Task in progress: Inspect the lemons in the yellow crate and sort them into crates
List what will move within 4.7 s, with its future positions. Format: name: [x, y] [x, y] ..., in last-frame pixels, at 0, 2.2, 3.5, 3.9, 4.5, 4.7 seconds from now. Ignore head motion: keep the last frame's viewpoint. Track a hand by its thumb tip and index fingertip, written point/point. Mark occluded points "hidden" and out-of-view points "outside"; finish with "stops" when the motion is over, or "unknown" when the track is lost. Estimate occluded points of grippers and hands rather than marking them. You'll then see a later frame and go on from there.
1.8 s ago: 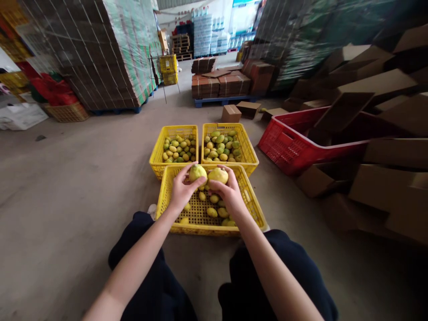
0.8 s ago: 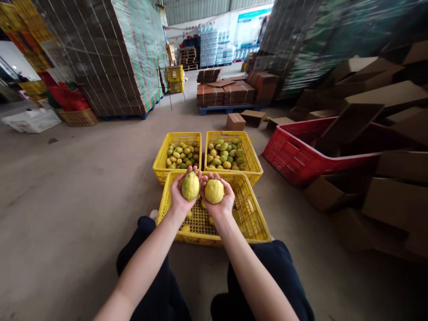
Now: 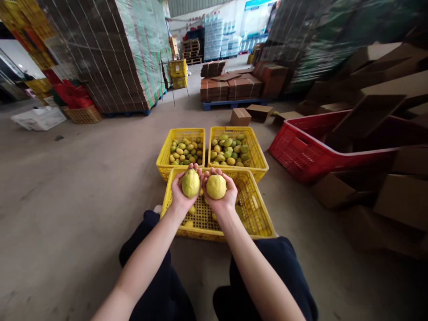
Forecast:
small yellow-green lemon: [191, 184] hidden hidden hidden [189, 216] [188, 215]
round yellow lemon: [216, 186] [220, 222] hidden hidden hidden hidden
right hand: [221, 175]/[220, 171] [215, 238]/[216, 229] [236, 218]/[232, 212] [220, 212]/[221, 209] [209, 209]/[210, 209] [224, 204]/[223, 199]

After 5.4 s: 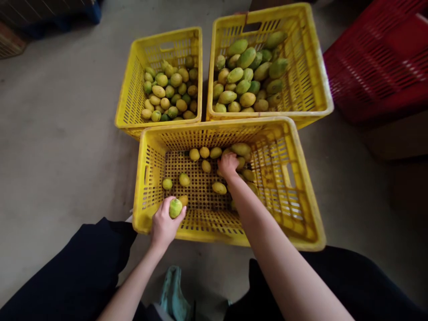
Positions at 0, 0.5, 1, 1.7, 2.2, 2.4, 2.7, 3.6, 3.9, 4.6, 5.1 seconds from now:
small yellow-green lemon: [175, 208] [177, 207] [177, 219] [182, 319] hidden hidden [167, 271] [186, 280] hidden hidden [168, 279]
large yellow lemon: [241, 149] [241, 149] [251, 165] [286, 268] hidden hidden [243, 287] [266, 255] [269, 272] hidden [268, 297]
right hand: [219, 158]/[229, 154] [220, 159]/[230, 159] [251, 189]/[249, 178] outside/[296, 273] unknown

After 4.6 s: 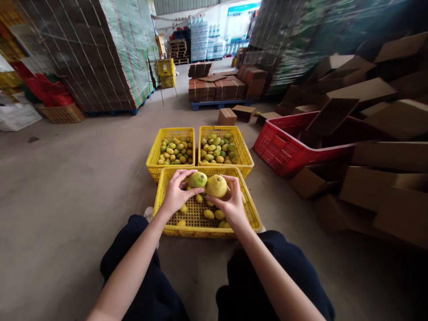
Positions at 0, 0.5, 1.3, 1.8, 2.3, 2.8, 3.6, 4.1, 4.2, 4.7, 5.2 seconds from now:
small yellow-green lemon: [197, 180] [195, 181] [193, 184] [193, 188] [192, 190] [188, 186] [186, 189] stops
large yellow lemon: [216, 186] [214, 185] [207, 190] [210, 191] [209, 197] [216, 196] [212, 198] stops
left hand: [204, 189]/[198, 173] [192, 176]/[193, 174] [189, 175]/[194, 181] [193, 176]/[195, 180] [199, 180]/[194, 184] [185, 173]/[191, 176] [182, 182]/[186, 181] [181, 178]/[187, 181] stops
right hand: [207, 196]/[221, 180] [214, 187]/[217, 182] [212, 189]/[213, 189] [216, 185]/[213, 182] [211, 187]/[204, 190] [219, 182]/[214, 185] [214, 190]/[207, 190] [215, 183]/[206, 188] [214, 185]/[205, 189] [214, 186]/[208, 189] [217, 189]/[214, 190]

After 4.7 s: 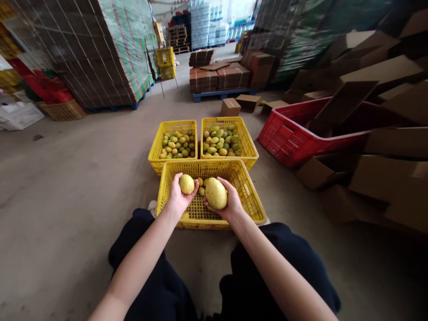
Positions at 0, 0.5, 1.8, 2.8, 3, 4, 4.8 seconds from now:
small yellow-green lemon: [187, 184] [188, 184] [190, 186] [190, 185] [201, 192] [199, 198] [197, 189]
large yellow lemon: [216, 193] [218, 193] hidden hidden [219, 195] [221, 203] [217, 194]
left hand: [183, 173]/[185, 176] [186, 171]/[188, 175] [186, 178]/[190, 177] [185, 173]/[194, 177] [194, 178]/[204, 185] [190, 184]/[213, 194] [193, 175]/[203, 179]

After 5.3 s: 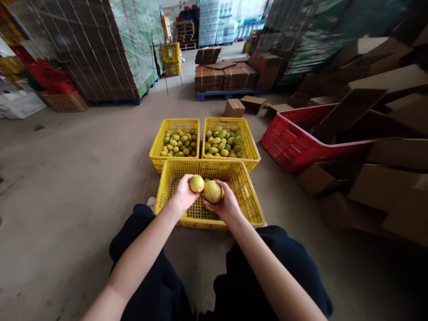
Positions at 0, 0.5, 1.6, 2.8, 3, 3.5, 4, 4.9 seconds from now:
left hand: [194, 174]/[198, 174] [193, 169]/[208, 181] [194, 170]/[196, 177] [190, 177]/[194, 175] [189, 171]/[192, 174] [187, 172]/[191, 173] [190, 173]/[192, 173] [194, 172]/[195, 174]
right hand: [216, 181]/[212, 182] [234, 183]/[213, 184] [218, 181]/[216, 186] [223, 186]/[219, 184] [223, 180]/[217, 179] [227, 180]/[223, 181] [223, 186]/[220, 185] [223, 185]/[219, 186]

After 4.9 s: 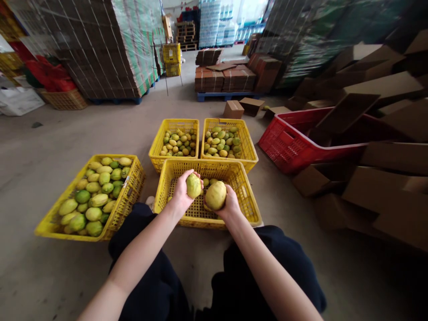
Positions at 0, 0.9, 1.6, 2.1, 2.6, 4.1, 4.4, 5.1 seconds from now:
small yellow-green lemon: [193, 185] [192, 183] [193, 181] [196, 184] [193, 181] [196, 172] [198, 173] [202, 175]
large yellow lemon: [215, 195] [219, 192] [218, 191] [218, 191] [215, 188] [223, 180] stops
left hand: [193, 171]/[194, 173] [188, 175]/[189, 175] [190, 175]/[194, 172] [193, 176]/[199, 175] [189, 174]/[194, 174] [205, 178]/[194, 164] [207, 181]/[198, 165] [208, 181]/[204, 165]
right hand: [221, 184]/[218, 185] [226, 183]/[222, 183] [222, 180]/[214, 181] [220, 178]/[216, 179] [218, 178]/[214, 179] [216, 180]/[230, 169] [209, 185]/[224, 171] [210, 185]/[225, 173]

